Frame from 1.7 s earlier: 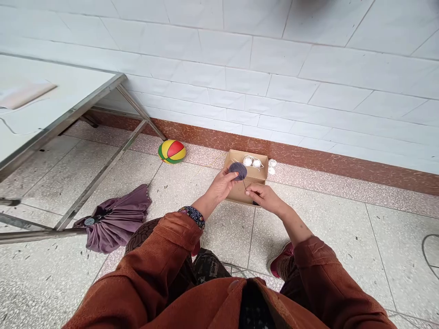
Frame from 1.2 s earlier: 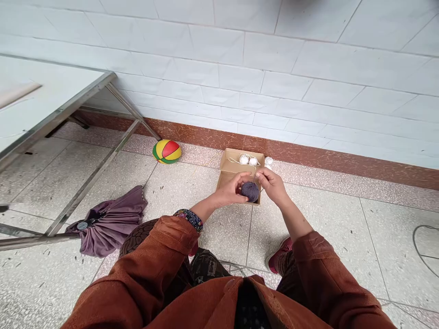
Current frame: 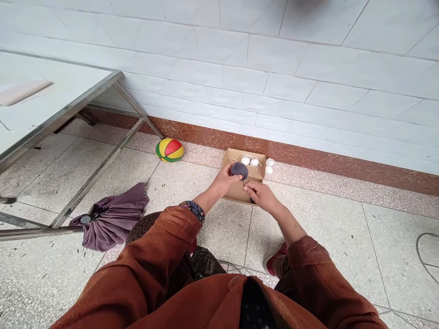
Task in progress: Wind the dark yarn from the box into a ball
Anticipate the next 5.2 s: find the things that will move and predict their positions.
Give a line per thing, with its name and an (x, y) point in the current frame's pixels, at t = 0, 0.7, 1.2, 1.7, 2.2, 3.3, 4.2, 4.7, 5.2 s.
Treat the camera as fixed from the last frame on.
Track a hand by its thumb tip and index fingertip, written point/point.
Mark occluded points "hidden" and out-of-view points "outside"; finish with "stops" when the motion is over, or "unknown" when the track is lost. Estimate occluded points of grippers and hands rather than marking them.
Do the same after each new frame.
large dark yarn ball: (239, 171) (260, 200) (232, 181) (247, 212) (233, 191) (239, 201) (235, 193) (242, 199) (230, 187)
left hand: (243, 177)/(242, 165) (256, 207)/(269, 179) (237, 190)/(235, 170) (246, 227)/(254, 191) (237, 201)/(238, 184) (240, 212)/(247, 184) (241, 204)/(241, 186) (240, 210)/(249, 190) (235, 191)/(231, 176)
right hand: (245, 188)/(245, 193) (266, 184)/(265, 188) (240, 218)/(239, 220) (255, 194)/(253, 198) (239, 213)/(237, 214) (242, 188)/(240, 191) (247, 201)/(243, 203) (249, 192)/(249, 198) (239, 206)/(239, 210)

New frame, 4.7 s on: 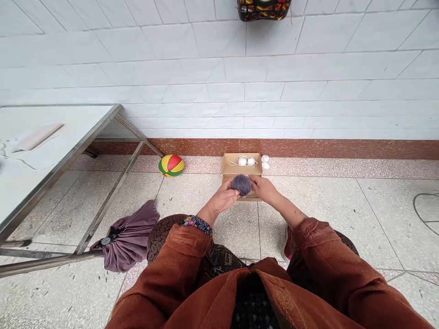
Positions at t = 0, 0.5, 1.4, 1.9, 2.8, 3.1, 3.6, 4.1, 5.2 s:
large dark yarn ball: (241, 185) (230, 179) (239, 186) (234, 178) (231, 179) (246, 190) (237, 181) (249, 193) (250, 189)
left hand: (241, 192)/(246, 176) (235, 181)/(230, 171) (232, 188)/(246, 176) (238, 185)/(231, 170) (235, 180)/(232, 176) (250, 199)/(249, 181) (240, 185)/(238, 175) (251, 203)/(249, 176) (251, 199)/(250, 172)
right hand: (248, 181)/(249, 186) (240, 191)/(242, 195) (246, 182)/(247, 187) (243, 193)/(244, 196) (242, 198)/(240, 201) (251, 180)/(250, 182) (245, 191)/(245, 195) (251, 178)/(251, 182) (249, 175)/(249, 178)

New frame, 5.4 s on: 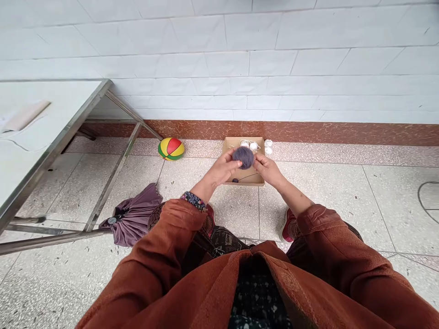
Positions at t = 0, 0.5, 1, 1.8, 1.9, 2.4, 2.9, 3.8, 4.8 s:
large dark yarn ball: (242, 157) (244, 166) (238, 158) (247, 165) (242, 160) (235, 157) (249, 168) (237, 158) (236, 158)
left hand: (242, 163)/(245, 149) (247, 175)/(249, 159) (241, 163)/(241, 152) (248, 172)/(252, 155) (245, 165)/(246, 154) (240, 157)/(236, 153) (248, 166)/(254, 159) (238, 157)/(235, 155) (240, 161)/(236, 153)
right hand: (250, 160)/(250, 165) (249, 158)/(248, 162) (245, 168)/(247, 173) (254, 161)/(253, 165) (252, 164)/(251, 168) (244, 177)/(243, 180) (257, 155)/(258, 160) (248, 168)/(248, 173) (245, 173)/(244, 178)

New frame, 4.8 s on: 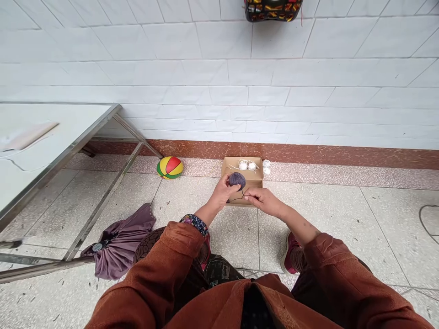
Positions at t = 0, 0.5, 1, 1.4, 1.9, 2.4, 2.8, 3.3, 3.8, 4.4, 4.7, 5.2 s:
large dark yarn ball: (237, 182) (252, 195) (239, 185) (251, 194) (240, 184) (248, 187) (237, 179) (253, 195) (236, 183) (232, 177) (237, 183) (248, 189)
left hand: (241, 185)/(237, 176) (252, 205)/(255, 179) (244, 188)/(240, 179) (249, 202)/(251, 179) (244, 189)/(241, 178) (246, 190)/(252, 178) (239, 180)/(238, 174) (252, 203)/(256, 179) (241, 186)/(238, 176) (235, 180)/(234, 173) (243, 188)/(241, 177) (248, 192)/(253, 176)
right hand: (245, 198)/(245, 202) (255, 184)/(255, 189) (246, 199)/(245, 202) (253, 181)/(252, 187) (247, 196)/(245, 199) (256, 184)/(255, 189) (247, 197)/(248, 201) (258, 181)/(257, 187) (245, 198)/(243, 200) (241, 195)/(241, 199) (246, 190)/(244, 193) (257, 180)/(256, 185)

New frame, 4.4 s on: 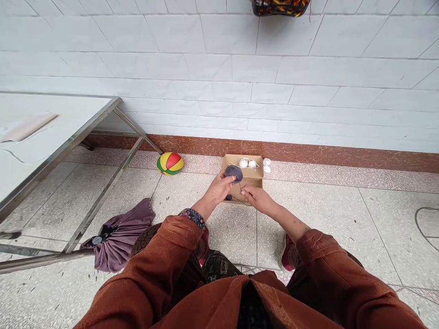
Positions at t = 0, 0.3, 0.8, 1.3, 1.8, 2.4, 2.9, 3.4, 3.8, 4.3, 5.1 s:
large dark yarn ball: (233, 175) (238, 181) (249, 188) (244, 180) (242, 178) (254, 188) (242, 180) (255, 189) (241, 178) (254, 192) (250, 189)
left hand: (236, 178)/(235, 171) (244, 186)/(242, 175) (249, 190)/(254, 175) (241, 179)/(245, 175) (246, 179)/(241, 172) (250, 191)/(255, 178) (247, 184)/(242, 175) (254, 195)/(254, 176) (245, 182)/(240, 172) (256, 200)/(257, 185) (254, 197)/(253, 184)
right hand: (242, 193)/(241, 197) (248, 188)/(245, 191) (258, 179)/(257, 184) (253, 187)/(250, 189) (250, 191)/(249, 195) (258, 179)/(258, 185) (247, 198)/(247, 202) (259, 179)/(258, 183) (247, 196)/(245, 200) (260, 179)/(259, 183) (259, 182)/(257, 185)

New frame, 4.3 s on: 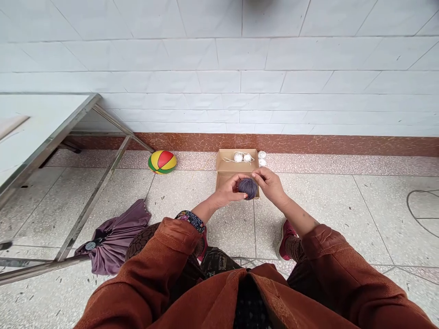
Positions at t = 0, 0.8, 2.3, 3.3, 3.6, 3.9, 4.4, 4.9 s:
large dark yarn ball: (247, 188) (243, 185) (241, 182) (245, 189) (243, 185) (233, 178) (248, 190) (234, 175)
left hand: (248, 197)/(249, 180) (247, 193)/(246, 179) (242, 188)/(245, 173) (242, 187)/(251, 175) (241, 185)/(247, 176) (236, 178)/(235, 172) (248, 194)/(251, 183) (236, 177)/(234, 171)
right hand: (253, 174)/(252, 178) (252, 178)/(250, 180) (248, 183)/(245, 187) (249, 180)/(247, 184) (249, 184)/(245, 186) (243, 189)/(242, 194) (251, 176)/(252, 180) (239, 194)/(238, 198)

